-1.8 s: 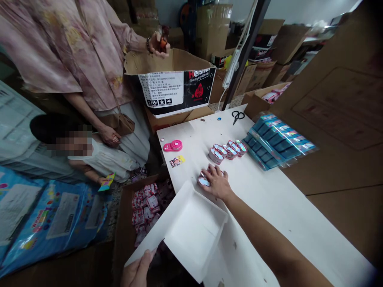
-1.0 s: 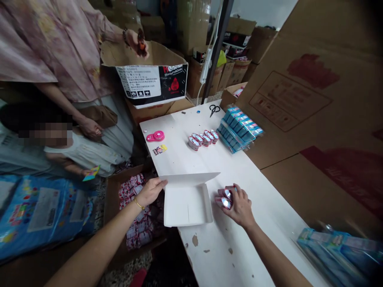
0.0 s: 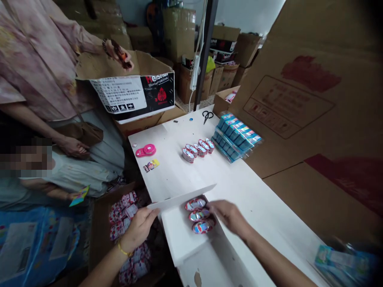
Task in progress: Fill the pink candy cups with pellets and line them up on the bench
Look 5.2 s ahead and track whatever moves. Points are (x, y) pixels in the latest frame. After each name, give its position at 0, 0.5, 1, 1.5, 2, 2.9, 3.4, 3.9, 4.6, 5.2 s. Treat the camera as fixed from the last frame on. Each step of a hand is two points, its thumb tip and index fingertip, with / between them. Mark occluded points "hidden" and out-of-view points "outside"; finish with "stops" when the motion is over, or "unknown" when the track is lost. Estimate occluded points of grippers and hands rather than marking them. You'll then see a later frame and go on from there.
pink strawberry display box with white interior: (190, 225) (188, 210) (190, 223) (189, 228) (192, 228) (185, 215) (186, 222) (188, 228) stops
pink candy cup stack: (209, 145) (207, 146) (230, 190) (236, 254) (209, 242) hidden hidden (207, 257) stops
pink candy cup stack: (203, 147) (200, 148) (221, 195) (271, 237) stops
pink candy cup stack: (199, 149) (199, 149) (199, 149) (199, 149) (199, 149) (196, 150) (214, 171) (241, 200) (247, 218) (247, 218)
pair of pink candy cup stacks: (190, 153) (190, 153) (190, 153) (190, 153) (190, 153) (188, 154) (203, 174) (227, 205) (232, 254) (173, 250)
left hand: (161, 208)/(162, 218) (160, 210)/(168, 207) (162, 209)/(163, 216) (162, 209)/(161, 216) (162, 209)/(162, 213) (161, 210)/(170, 207) unknown
right hand: (212, 209)/(204, 202) (203, 145)/(202, 141) (223, 202)/(227, 185) (251, 258)/(239, 240) (221, 233)/(214, 219) (188, 153)/(194, 142) unknown

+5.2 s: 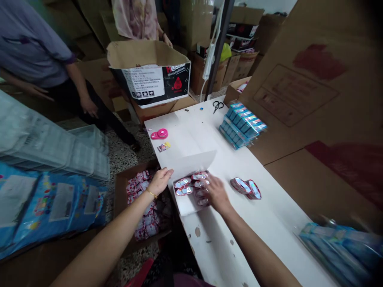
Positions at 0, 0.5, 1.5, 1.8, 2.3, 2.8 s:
pink candy cup stack: (253, 190) (239, 180) (183, 207) (180, 205) (181, 202) (185, 200)
pink candy cup stack: (241, 186) (233, 183) (184, 197) (182, 195) (182, 193) (185, 192)
left hand: (174, 170)/(174, 175) (175, 168)/(174, 173) (176, 169)/(176, 174) (177, 170)/(178, 174) (178, 170)/(181, 168) (187, 203)/(174, 180)
right hand: (207, 189)/(207, 175) (231, 185)/(239, 174) (183, 213)/(176, 194) (179, 211)/(174, 192) (180, 205)/(177, 190) (215, 193)/(214, 184)

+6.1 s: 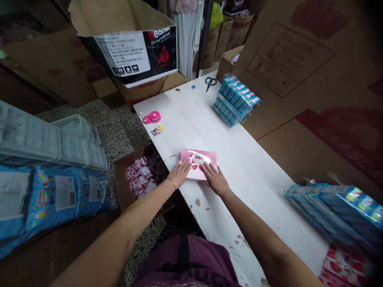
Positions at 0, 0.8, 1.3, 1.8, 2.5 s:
left hand: (186, 179)/(192, 165) (182, 174)/(178, 178) (182, 175)/(181, 178) (180, 174)/(178, 177) (181, 174)/(180, 167)
right hand: (205, 183)/(204, 167) (215, 179)/(212, 180) (216, 182)/(214, 183) (215, 181)/(215, 183) (208, 180)/(204, 166)

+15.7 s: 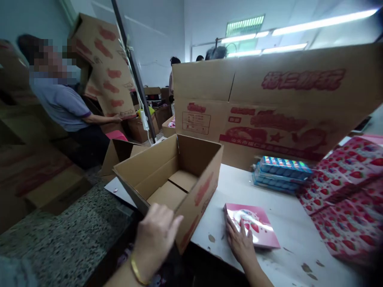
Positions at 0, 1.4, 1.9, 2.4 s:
pink strawberry display box with white interior: (251, 226) (205, 147) (190, 171) (193, 174)
open brown cardboard carton: (172, 183) (198, 188) stops
left hand: (179, 216)/(172, 226) (205, 159)/(201, 156) (190, 178)/(187, 176) (186, 177)/(186, 176)
right hand: (232, 233)/(225, 221) (220, 138)/(214, 131) (196, 162)/(195, 162) (200, 168)/(201, 168)

